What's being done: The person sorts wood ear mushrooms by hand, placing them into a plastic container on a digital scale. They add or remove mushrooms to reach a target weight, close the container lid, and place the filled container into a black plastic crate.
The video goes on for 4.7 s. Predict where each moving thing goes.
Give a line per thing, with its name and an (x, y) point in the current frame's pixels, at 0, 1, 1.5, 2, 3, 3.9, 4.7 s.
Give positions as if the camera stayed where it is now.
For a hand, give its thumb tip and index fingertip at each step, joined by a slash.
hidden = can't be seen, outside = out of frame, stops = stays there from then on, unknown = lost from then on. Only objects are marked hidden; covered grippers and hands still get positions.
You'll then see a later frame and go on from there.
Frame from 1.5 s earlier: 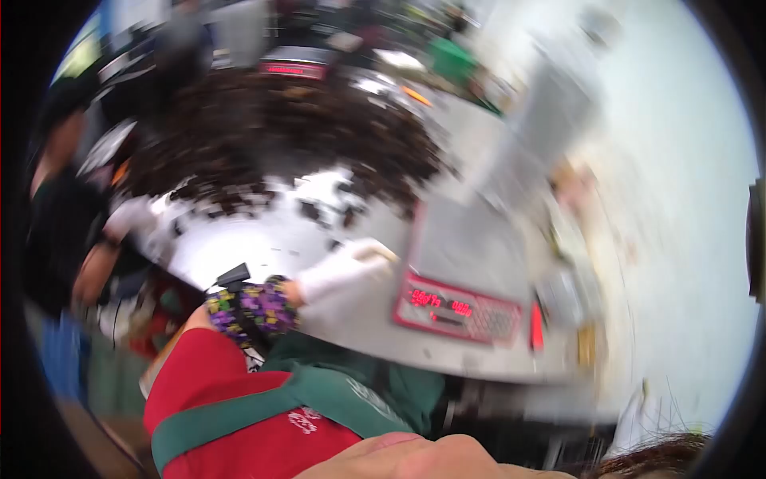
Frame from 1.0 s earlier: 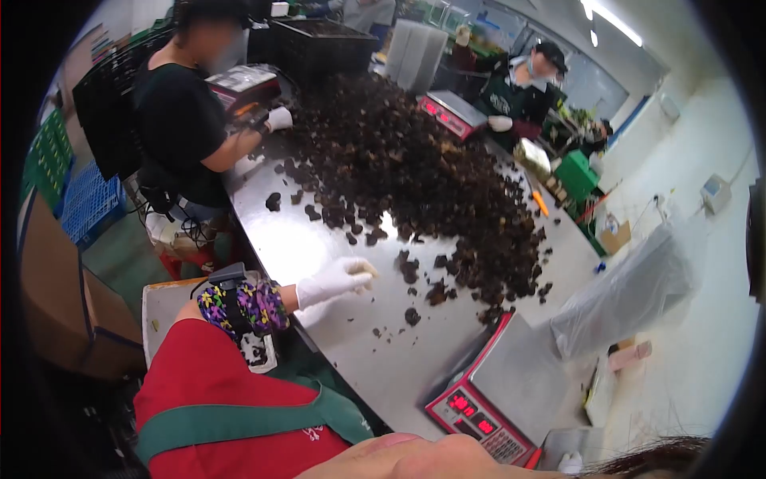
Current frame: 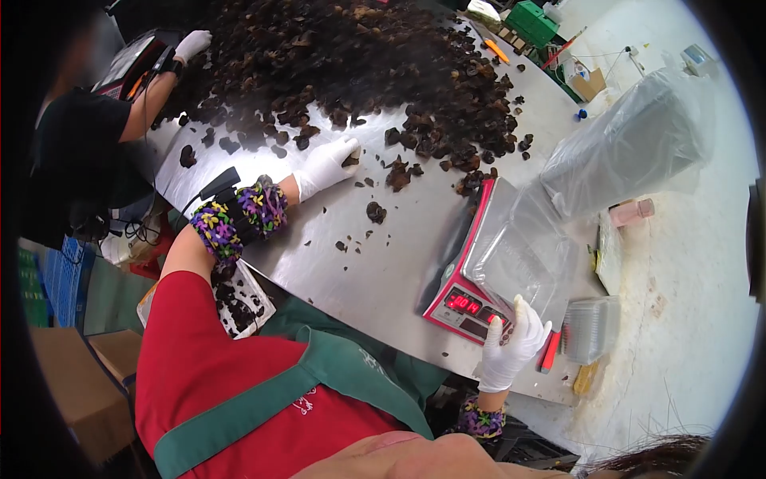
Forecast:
small handful of dark mushrooms: (399, 175) (416, 180) (525, 258) (505, 268) stops
left hand: (358, 173)/(359, 161) (417, 189)/(415, 182) (527, 275)/(537, 263) (377, 173)/(386, 159) (498, 267)/(524, 232) (356, 285)/(388, 249) (350, 253)/(342, 250)
right hand: (494, 318)/(519, 297) (492, 306)/(499, 295) (491, 304)/(498, 291) (492, 329)/(499, 314) (484, 345)/(487, 334) (381, 314)/(378, 305) (379, 315)/(377, 305)

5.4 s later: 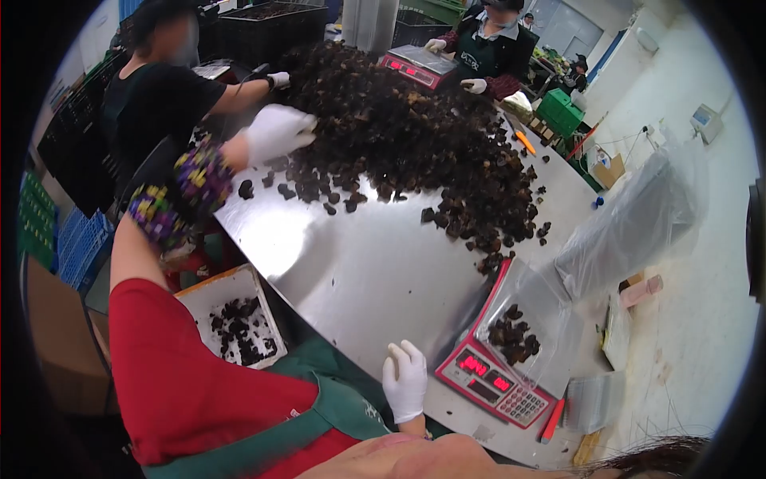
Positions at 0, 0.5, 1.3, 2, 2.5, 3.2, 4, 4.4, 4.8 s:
bunch of dark wood ear mushrooms: hidden hidden hidden hidden hidden hidden (449, 151) (449, 182) (438, 230)
left hand: (311, 138)/(307, 130) (450, 102)/(445, 89) (391, 99)/(391, 95) (401, 104)/(399, 101) (265, 199)/(269, 197) (342, 178)/(340, 162) (464, 150)/(457, 139) (457, 175)/(449, 169) (448, 215)/(441, 206)
right hand: (389, 360)/(393, 346) (396, 346)/(399, 331) (400, 346)/(399, 331) (402, 343)/(401, 329) (402, 344)/(403, 330) (398, 344)/(400, 329) (398, 357)/(398, 345) (399, 346)/(400, 332) (400, 343)/(402, 330)

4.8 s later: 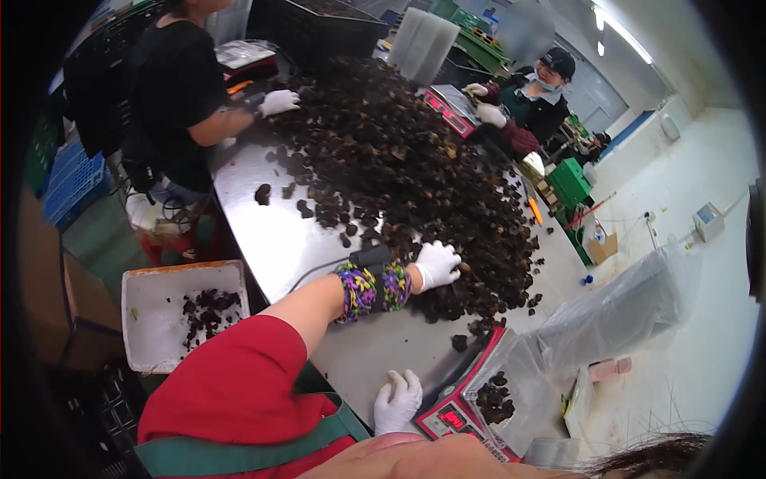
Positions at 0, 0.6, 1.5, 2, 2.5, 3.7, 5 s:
bunch of dark wood ear mushrooms: (445, 287) (431, 330) (427, 328) (427, 328) (427, 328) (412, 331) (411, 346)
left hand: (456, 274)/(452, 264) (429, 314)/(437, 302) (407, 280)/(410, 277) (392, 270)/(391, 267) (260, 280)/(267, 261) (368, 330)/(387, 309) (392, 363)/(401, 354)
right hand: (387, 386)/(392, 374) (388, 372)/(409, 355) (395, 386)/(402, 375) (393, 387)/(400, 376) (393, 386)/(399, 375) (390, 385)/(406, 367) (400, 383)/(412, 367)

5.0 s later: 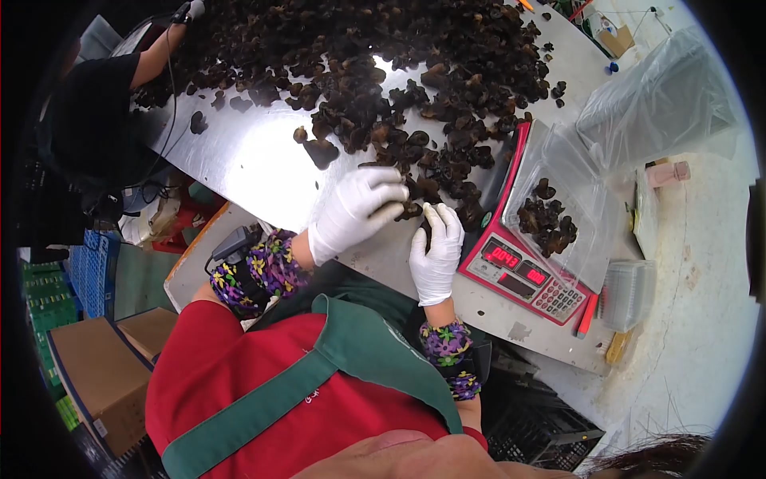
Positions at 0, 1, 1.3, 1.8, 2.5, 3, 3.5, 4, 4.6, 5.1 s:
bunch of dark wood ear mushrooms: (419, 180) (409, 195) stops
left hand: (396, 210)/(400, 195) (383, 156)/(381, 148) (368, 137)/(371, 130) (390, 152)/(383, 154) (358, 107)/(365, 96) (410, 110)/(404, 109) (215, 226)/(202, 220) (384, 137)/(388, 125) (318, 188)/(291, 143) (302, 160)/(280, 131)

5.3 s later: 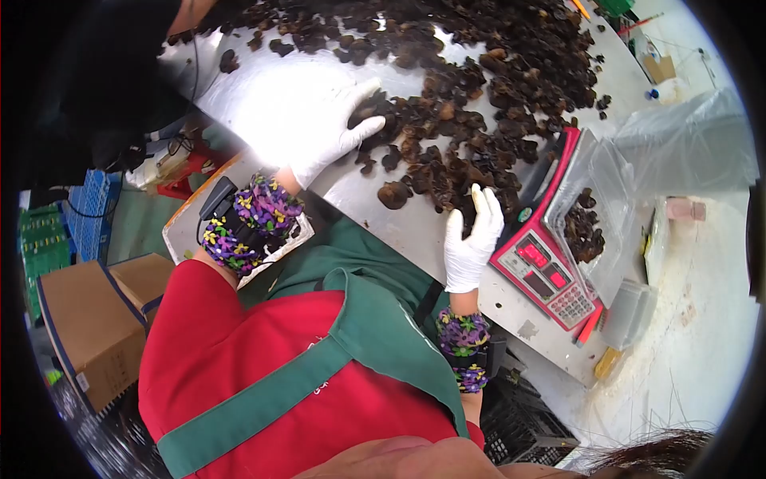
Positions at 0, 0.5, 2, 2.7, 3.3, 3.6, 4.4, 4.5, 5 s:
light brown wood ear mushroom: hidden hidden hidden (617, 236) (633, 266) (626, 291) (554, 279) (546, 282) (534, 285)
bunch of dark wood ear mushrooms: (445, 170) (447, 176) (596, 242) (602, 248) stops
left hand: (381, 122)/(375, 85) (415, 199)/(433, 140) (592, 273)/(624, 254) (474, 218)/(503, 191) (566, 171)/(575, 159) (605, 258)/(612, 246) (539, 284)/(542, 265) (535, 280)/(534, 266) (515, 274)/(522, 266)
right hand: (455, 214)/(477, 188) (450, 235)/(474, 209) (500, 313)/(511, 306) (607, 261)/(621, 245) (624, 274)/(634, 270) (619, 298)/(630, 298) (543, 291)/(570, 270) (543, 286)/(563, 269) (537, 289)/(544, 279)

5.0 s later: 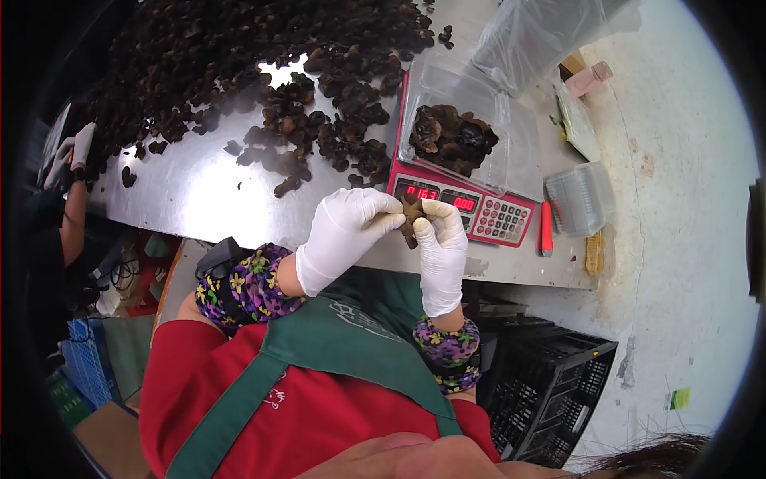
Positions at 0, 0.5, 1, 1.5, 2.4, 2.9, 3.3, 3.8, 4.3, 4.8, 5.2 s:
light brown wood ear mushroom: (412, 217) (409, 228) (407, 229) (334, 224) hidden hidden hidden hidden hidden hidden hidden
left hand: (392, 219)/(391, 207) (397, 230)/(399, 220) (396, 227)/(394, 222) (330, 171)/(335, 178) (325, 180)/(322, 173) (425, 136)/(432, 126) (422, 108)/(424, 109) (398, 127)/(404, 118) (244, 291)/(238, 286) (346, 223)/(347, 205) (348, 188)/(354, 177)
right hand: (416, 218)/(421, 206) (410, 227)/(417, 218) (407, 228)/(413, 221) (363, 243)/(379, 216) (480, 168)/(501, 141) (494, 165)/(505, 142) (478, 152)/(492, 119) (455, 137)/(464, 118) (473, 149)/(483, 123) (523, 199)/(528, 178) (531, 202)/(537, 186)

